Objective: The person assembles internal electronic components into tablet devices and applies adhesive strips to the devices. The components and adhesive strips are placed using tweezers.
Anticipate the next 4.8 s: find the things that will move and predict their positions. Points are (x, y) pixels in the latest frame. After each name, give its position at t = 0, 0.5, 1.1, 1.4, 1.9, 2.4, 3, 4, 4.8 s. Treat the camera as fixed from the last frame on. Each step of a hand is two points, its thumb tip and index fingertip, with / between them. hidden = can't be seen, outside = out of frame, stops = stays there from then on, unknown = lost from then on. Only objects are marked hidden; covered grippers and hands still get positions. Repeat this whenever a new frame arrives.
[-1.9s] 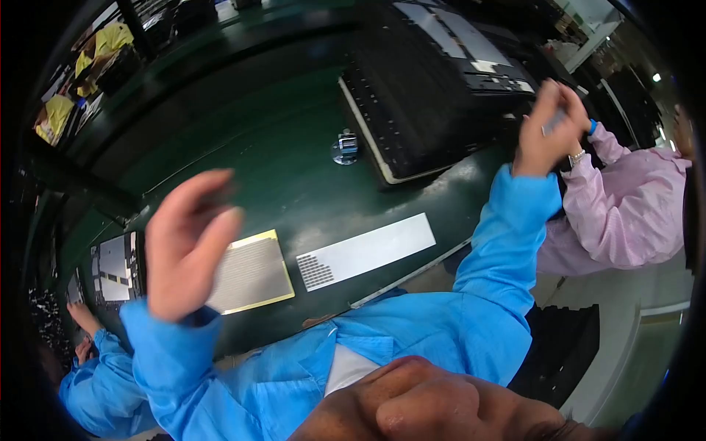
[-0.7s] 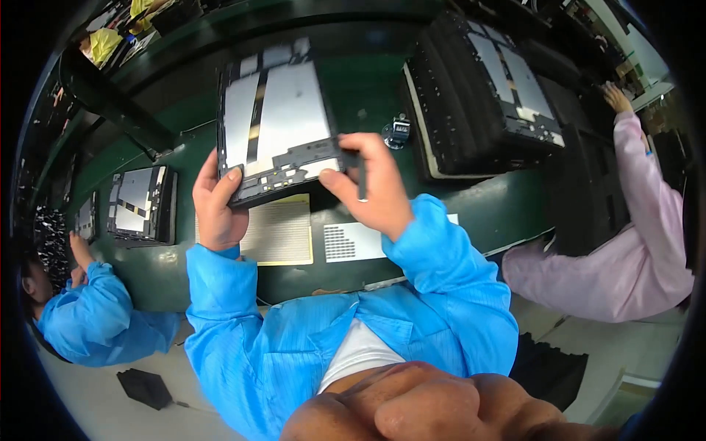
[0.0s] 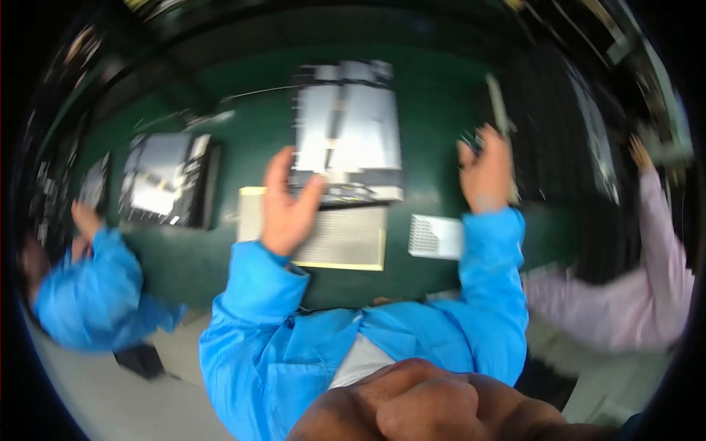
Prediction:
black tweezers: hidden hidden hidden (431, 158) (418, 152) (477, 234) (460, 227) (454, 184) (435, 186)
open tablet with silver back plate: (346, 130) (363, 134) (352, 131) (363, 131) (344, 122) (349, 145) stops
left hand: (319, 180)/(293, 151) (347, 173)/(318, 145) (336, 161)/(306, 139) (341, 166)/(311, 140) (324, 157)/(295, 135) (378, 253)/(381, 245) (396, 275)/(405, 247) (354, 216)/(355, 199) (347, 208)/(354, 188)
right hand: (465, 148)/(482, 133) (479, 151)/(491, 136) (405, 141)/(408, 135) (413, 149)/(417, 142) (396, 145)/(402, 134) (463, 215)/(460, 205) (439, 230)/(444, 221) (418, 191)/(423, 183) (408, 187)/(416, 178)

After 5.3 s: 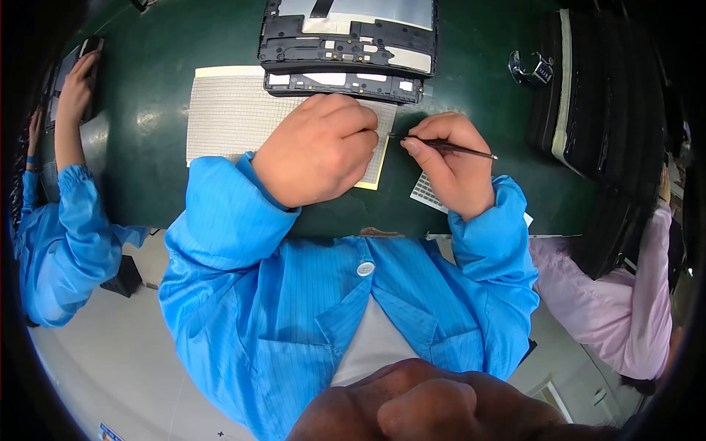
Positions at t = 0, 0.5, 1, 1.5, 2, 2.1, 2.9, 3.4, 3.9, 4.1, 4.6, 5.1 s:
black tweezers: (445, 146) (454, 133) (409, 28) (387, 51) (446, 139) (444, 140) (468, 65) (447, 48) (461, 44) (441, 55) (480, 40) (449, 37)
open tablet with silver back plate: (351, 20) (351, 20) (351, 20) (351, 20) (351, 20) (351, 20) (351, 20) (351, 20) (351, 20) (351, 20) (351, 20) outside
left hand: (362, 154)/(373, 138) (360, 153)/(371, 139) (303, 71)/(302, 51) (310, 83)/(322, 52) (330, 111)/(341, 91) (355, 142)/(359, 131) (341, 134)/(349, 122) (322, 89)/(330, 49) (326, 84)/(325, 44) (324, 83)/(328, 46) (349, 92)/(363, 63) (274, 28)/(265, 14)
right hand: (409, 146)/(417, 136) (413, 137)/(419, 129) (354, 41)/(366, 32) (339, 59)/(351, 50) (410, 142)/(418, 128) (411, 141)/(419, 130) (420, 63)/(431, 54) (397, 52)/(407, 44) (418, 42)/(427, 38) (389, 60)/(399, 49) (458, 22)/(452, 11) (415, 19)/(433, 4)

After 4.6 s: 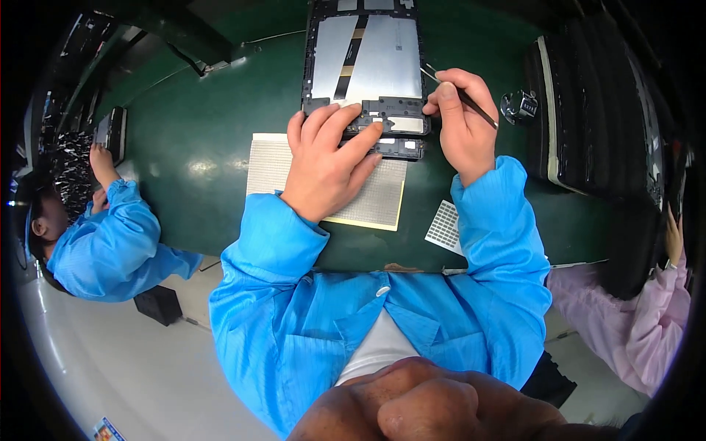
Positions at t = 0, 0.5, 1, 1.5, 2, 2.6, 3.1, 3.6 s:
black tweezers: (461, 97) (444, 98) (422, 116) (407, 135) (539, 185) (450, 124) (467, 110) (492, 89)
open tablet with silver back plate: (364, 62) (361, 63) (307, 94) (187, 156) (171, 145) stops
open tablet with silver back plate: (388, 148) (363, 145) (306, 108) (192, 168) hidden hidden hidden hidden
open tablet with silver back plate: hidden hidden (350, 89) (350, 89) (350, 89) (372, 78) (342, 11) (342, 43)
left hand: (369, 155)/(376, 131) (310, 104)/(302, 91) (286, 160)/(288, 126) (185, 183)/(194, 174) (197, 178)/(198, 181) (336, 88)/(310, 90) (259, 115)/(252, 47) (263, 96)/(242, 29)
right hand: (440, 87)/(437, 77) (414, 88)/(428, 71) (391, 129)/(399, 92) (384, 129)/(382, 117) (510, 172)/(500, 153) (422, 111)/(432, 101) (489, 136)/(508, 117) (434, 107)/(465, 84)

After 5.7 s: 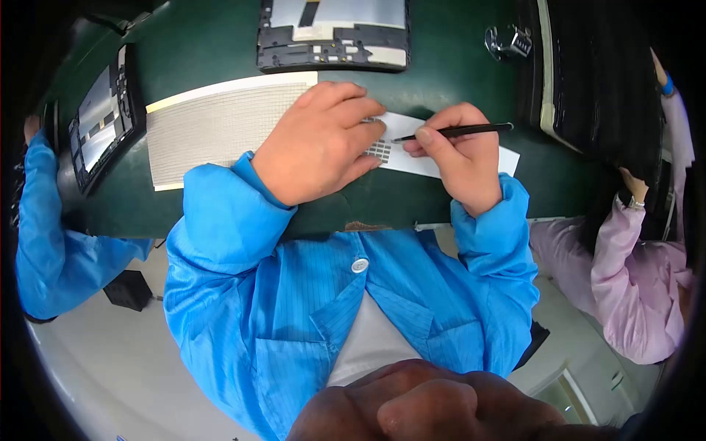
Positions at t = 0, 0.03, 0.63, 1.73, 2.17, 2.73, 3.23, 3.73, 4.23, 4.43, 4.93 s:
black tweezers: (455, 131) (457, 128) (412, 46) (398, 105) (395, 99) (390, 27) (391, 43) (395, 102) (447, 64) (424, 35) (420, 47)
left hand: (364, 158)/(381, 127) (364, 158)/(380, 128) (323, 96)/(327, 71) (322, 164)/(321, 123) (323, 162)/(323, 122) (303, 102)/(306, 68) (310, 98)/(319, 62) (320, 107)/(323, 60) stops
right hand: (419, 136)/(427, 130) (423, 133)/(432, 127) (360, 57)/(371, 49) (361, 117)/(371, 105) (358, 114)/(366, 103) (345, 41)/(357, 32) (349, 51)/(358, 43) (366, 111)/(373, 104) (407, 65)/(416, 58) (391, 37)/(398, 32) (378, 58)/(384, 49)

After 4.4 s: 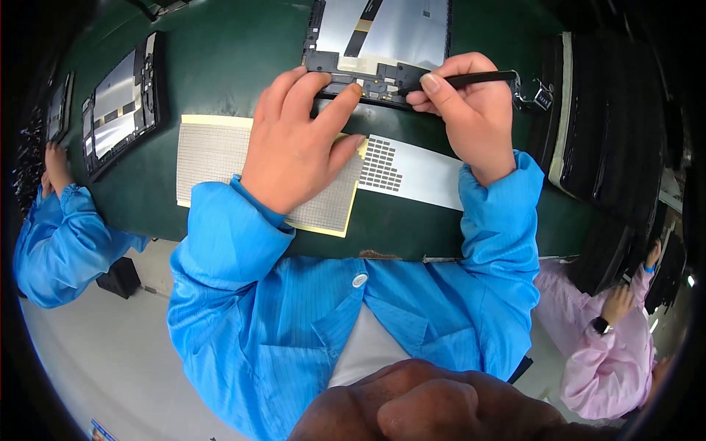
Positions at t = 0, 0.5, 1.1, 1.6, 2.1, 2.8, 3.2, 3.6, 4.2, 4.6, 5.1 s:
black tweezers: (458, 80) (452, 92) (482, 63) (469, 61) (456, 68) (637, 234) (638, 236) (637, 267) (474, 116) (471, 90) (541, 98)
open tablet with silver back plate: (378, 41) (378, 41) (381, 21) (147, 106) (120, 95) (111, 109) stops
open tablet with silver back plate: hidden hidden hidden hidden hidden (666, 189) (658, 167) (673, 188) (383, 24) outside (382, 3)
right hand: (427, 79)/(433, 73) (412, 97)/(419, 89) (484, 54)/(480, 49) (471, 51)/(467, 50) (447, 58)/(448, 59) (647, 221)/(646, 216) (647, 216)/(646, 216) (649, 247)/(650, 249) (440, 93)/(456, 90) (436, 65)/(452, 60) (528, 92)/(539, 91)

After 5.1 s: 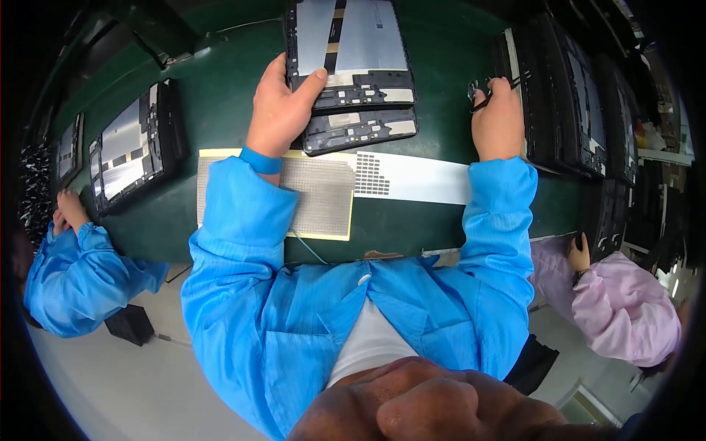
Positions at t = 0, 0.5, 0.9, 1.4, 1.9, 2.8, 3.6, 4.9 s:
black tweezers: (496, 94) (489, 94) (436, 159) (427, 162) (417, 130) (407, 157) (404, 78) (401, 159)
open tablet with silver back plate: (349, 46) (347, 49) (348, 74) stops
left hand: (322, 71)/(306, 60) (316, 72)/(290, 58) (374, 206)/(375, 191) (366, 209)/(371, 187) (347, 174)/(355, 153) (325, 195)/(332, 189) (328, 135)/(328, 104) (340, 160)/(348, 101)
right hand: (484, 93)/(493, 89) (478, 93)/(486, 87) (418, 152)/(412, 153) (398, 169)/(407, 161) (386, 136)/(394, 130) (376, 165)/(386, 157) (369, 87)/(380, 78) (367, 168)/(376, 161)

